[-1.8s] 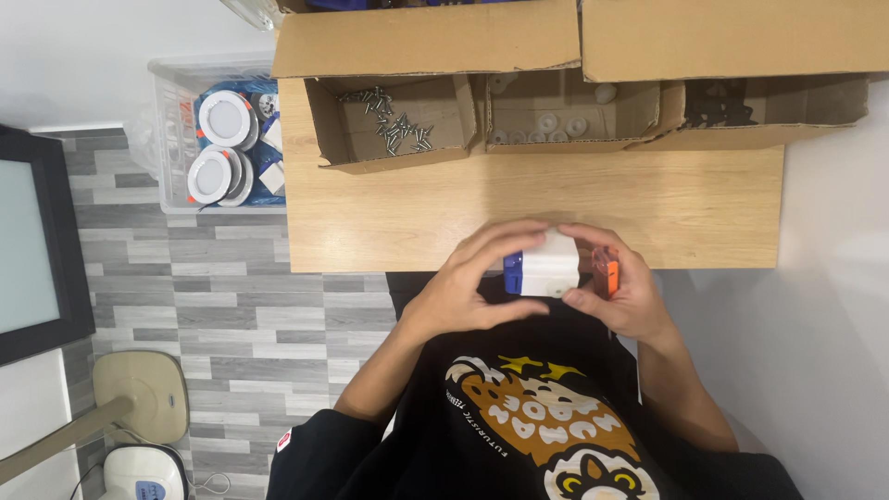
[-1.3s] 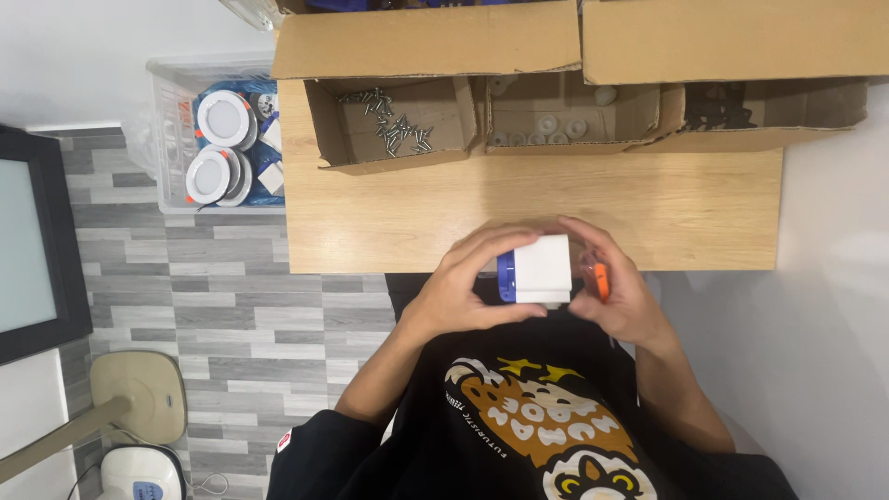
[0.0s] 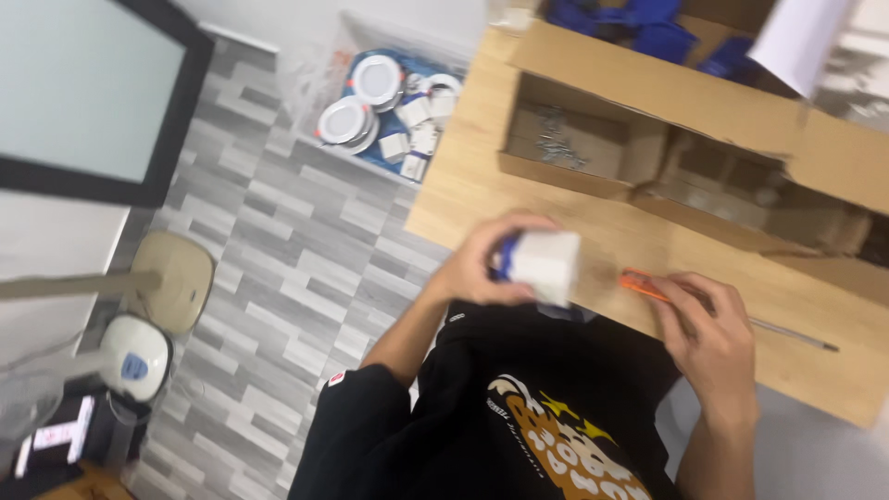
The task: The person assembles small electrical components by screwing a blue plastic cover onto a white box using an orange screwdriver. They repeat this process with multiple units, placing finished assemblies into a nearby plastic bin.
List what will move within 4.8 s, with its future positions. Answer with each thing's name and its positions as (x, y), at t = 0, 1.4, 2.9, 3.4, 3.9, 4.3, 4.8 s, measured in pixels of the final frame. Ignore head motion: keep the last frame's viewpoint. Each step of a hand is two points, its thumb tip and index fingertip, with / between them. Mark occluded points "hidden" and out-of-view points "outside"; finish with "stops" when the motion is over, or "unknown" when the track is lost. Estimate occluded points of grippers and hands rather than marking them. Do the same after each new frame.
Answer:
assembled white box with blue cover: (538, 264) hidden hidden (411, 115) stops
orange screwdriver: (715, 310) (716, 290) (716, 285) stops
blue plastic socket cover: hidden hidden (721, 17) (660, 211) (633, 297) (636, 295) (632, 288)
left hand: (532, 289)/(551, 223) (379, 66)/(377, 65) (709, 40)/(737, 2) (651, 244)/(679, 196) (635, 313)/(665, 295) (653, 320)/(664, 290) (645, 324)/(649, 266)
right hand: (656, 291)/(658, 281) (671, 263)/(657, 251) (706, 295)/(725, 276) outside (883, 220)/(882, 231) outside (858, 317)/outside

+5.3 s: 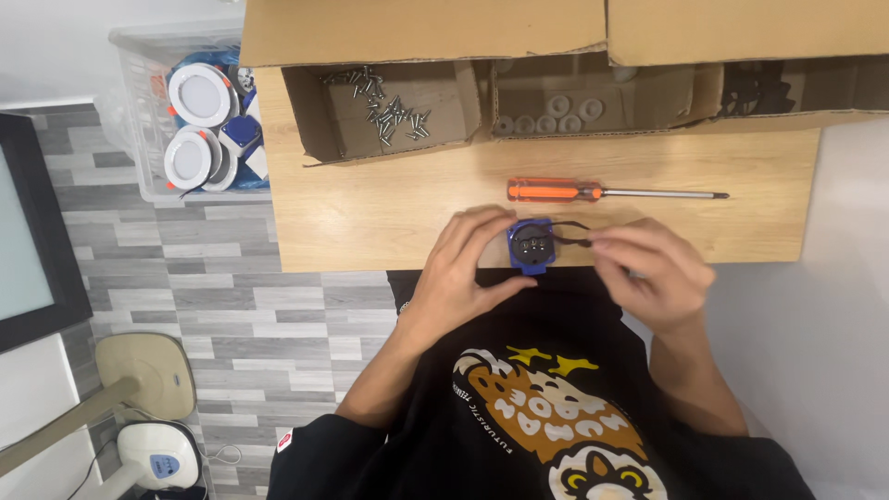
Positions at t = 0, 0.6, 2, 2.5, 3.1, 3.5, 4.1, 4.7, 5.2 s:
blue plastic socket cover: (531, 246) (530, 246) (532, 245) (530, 243) (531, 244) (532, 244) (534, 254) (511, 263) (479, 261)
black rubber gasket: (553, 235) (534, 252) (532, 242) (530, 242) (531, 244) (534, 242) (536, 252) (516, 260) (484, 261)
left hand: (532, 276)/(517, 214) (514, 265)/(522, 269) (519, 257)/(523, 261) (523, 256)/(524, 254) (509, 259)/(521, 260) (536, 279)/(520, 238) (546, 280)/(530, 229) (531, 289)/(502, 236) (488, 295)/(454, 245)
right hand: (584, 239)/(589, 249) (553, 266)/(557, 271) (548, 247)/(545, 249) (548, 247)/(543, 245) (553, 249)/(543, 253) (566, 247)/(562, 248) outside outside (756, 146)/outside

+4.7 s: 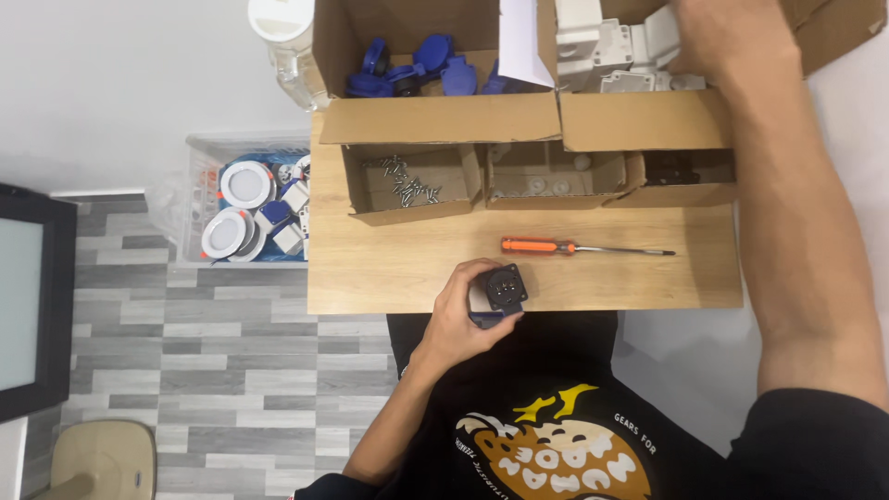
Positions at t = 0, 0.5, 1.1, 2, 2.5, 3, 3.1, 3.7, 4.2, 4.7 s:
blue plastic socket cover: (501, 290) (476, 285) (487, 289) (513, 290) stops
black rubber gasket: (506, 287) (480, 285) hidden hidden hidden hidden hidden hidden hidden hidden
white plastic box: hidden (669, 147) (511, 292) (514, 285) stops
left hand: (518, 313)/(494, 267) (484, 315)/(457, 271) (496, 326)/(475, 260) (522, 312)/(522, 265) (529, 312)/(522, 265) (528, 311)/(526, 270) (526, 311)/(524, 272) (522, 317)/(525, 278) (524, 319)/(524, 285) (530, 318)/(524, 278)
right hand: (682, 66)/(694, 13) (656, 191)/(705, 98) (510, 321)/(511, 264) (518, 320)/(519, 264) (515, 320)/(519, 261) (515, 315)/(520, 260) (517, 317)/(517, 257) (510, 194)/(501, 169) (506, 163)/(534, 182) (535, 169)/(525, 158)

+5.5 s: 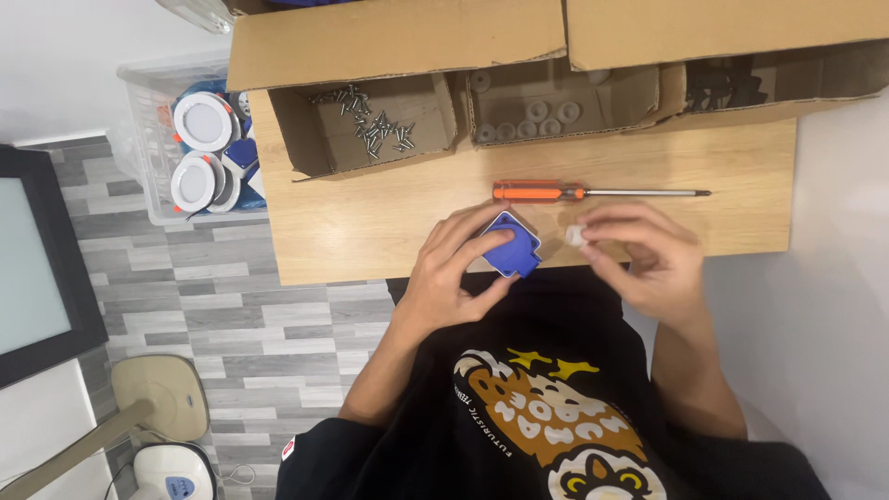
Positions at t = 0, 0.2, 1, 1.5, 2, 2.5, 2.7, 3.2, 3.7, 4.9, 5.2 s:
orange screwdriver: (599, 192) (599, 192) (599, 192) (599, 192) (599, 192) (599, 192) (599, 192) (581, 216) (623, 168) (477, 111) (541, 121)
blue plastic socket cover: (511, 247) (508, 244) (500, 256) (508, 275) (499, 282) (501, 280) (484, 273) (485, 266) (495, 260) (497, 248) (493, 254)
white plastic box: (511, 237) (511, 232) (504, 233) (510, 244) (504, 250) (496, 246) (484, 244) (479, 263) (488, 261) stops
white round grommet: (575, 235) (564, 246) (539, 253) hidden hidden hidden hidden hidden hidden hidden hidden
small metal screw: hidden hidden hidden hidden hidden hidden hidden hidden hidden (298, 131) (343, 129)
left hand: (519, 272)/(515, 233) (524, 266)/(505, 228) (526, 271)/(493, 239) (534, 288)/(500, 269) (526, 293)/(490, 273) (515, 281)/(499, 276) (510, 277)/(479, 263) (519, 289)/(476, 254) (527, 279)/(488, 244) (529, 269)/(492, 231) (524, 289)/(481, 232)
right hand: (580, 251)/(581, 228) (563, 259)/(572, 236) (541, 258)/(543, 245) (558, 263)/(552, 247) (564, 292)/(559, 250) (546, 237)/(529, 249) (533, 227)/(539, 190) (572, 229)/(576, 201) (625, 209)/(698, 163) (480, 136)/(533, 125) (559, 146)/(642, 145)

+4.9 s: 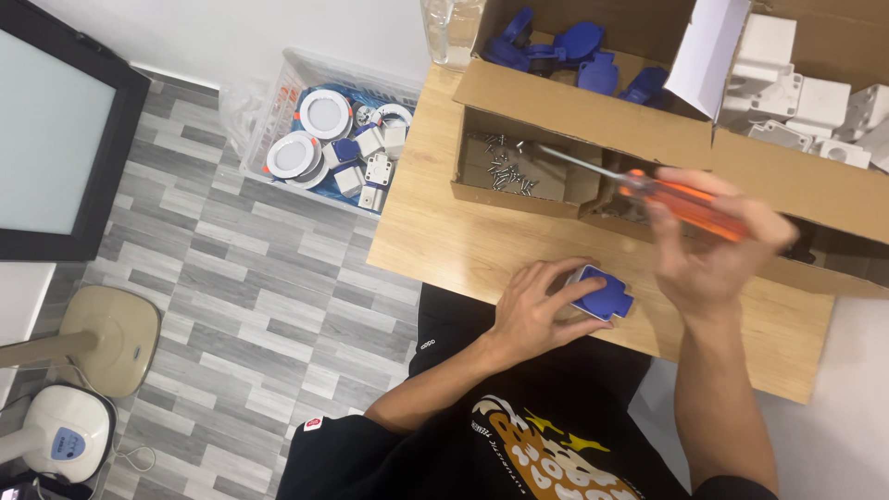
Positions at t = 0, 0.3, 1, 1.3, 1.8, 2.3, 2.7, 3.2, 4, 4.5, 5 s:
orange screwdriver: (642, 186) (688, 211) (736, 298) (737, 309) (742, 306) (741, 302) (752, 303) (790, 366) (732, 336) (731, 326) (720, 346)
white plastic box: (594, 294) (599, 294) (607, 298) (607, 298) (607, 298) (607, 298) (607, 298) (598, 317) (590, 313) stops
small metal screw: (522, 146) (558, 157) (562, 225) (566, 238) (562, 248) (562, 257) (572, 270) (631, 330) (656, 307) (646, 310) (662, 311)
left hand: (611, 325)/(601, 280) (610, 337)/(596, 276) (565, 237)/(553, 216) (562, 237)/(560, 233) (556, 254)/(555, 246) (558, 263)/(556, 255) (570, 275)/(570, 275) (606, 329)/(635, 299) (593, 330)/(631, 298) (595, 334)/(632, 299) (599, 334)/(634, 299)
right hand: (656, 201)/(720, 203) (719, 227)/(796, 242) (797, 331)/outside (803, 342)/outside (819, 334)/outside (814, 327)/(883, 313) (825, 325)/outside (874, 381)/(851, 329) (769, 363)/(881, 313) (688, 311)/(835, 276) (739, 379)/(796, 335)

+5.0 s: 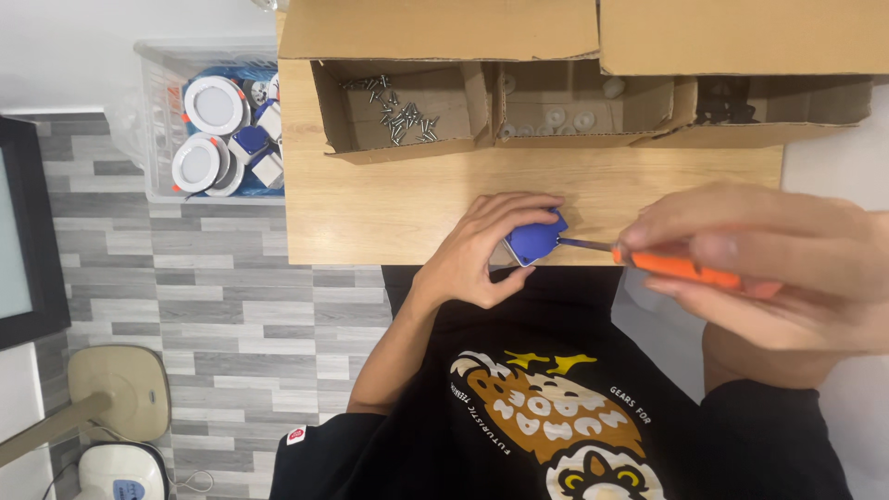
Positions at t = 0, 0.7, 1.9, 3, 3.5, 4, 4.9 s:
right hand: (662, 288)/(691, 237) (693, 268)/(703, 218) (611, 271)/(687, 210) (607, 315)/(663, 218) (610, 275)/(651, 232) (701, 273)/(651, 267) (676, 275)/(631, 267)

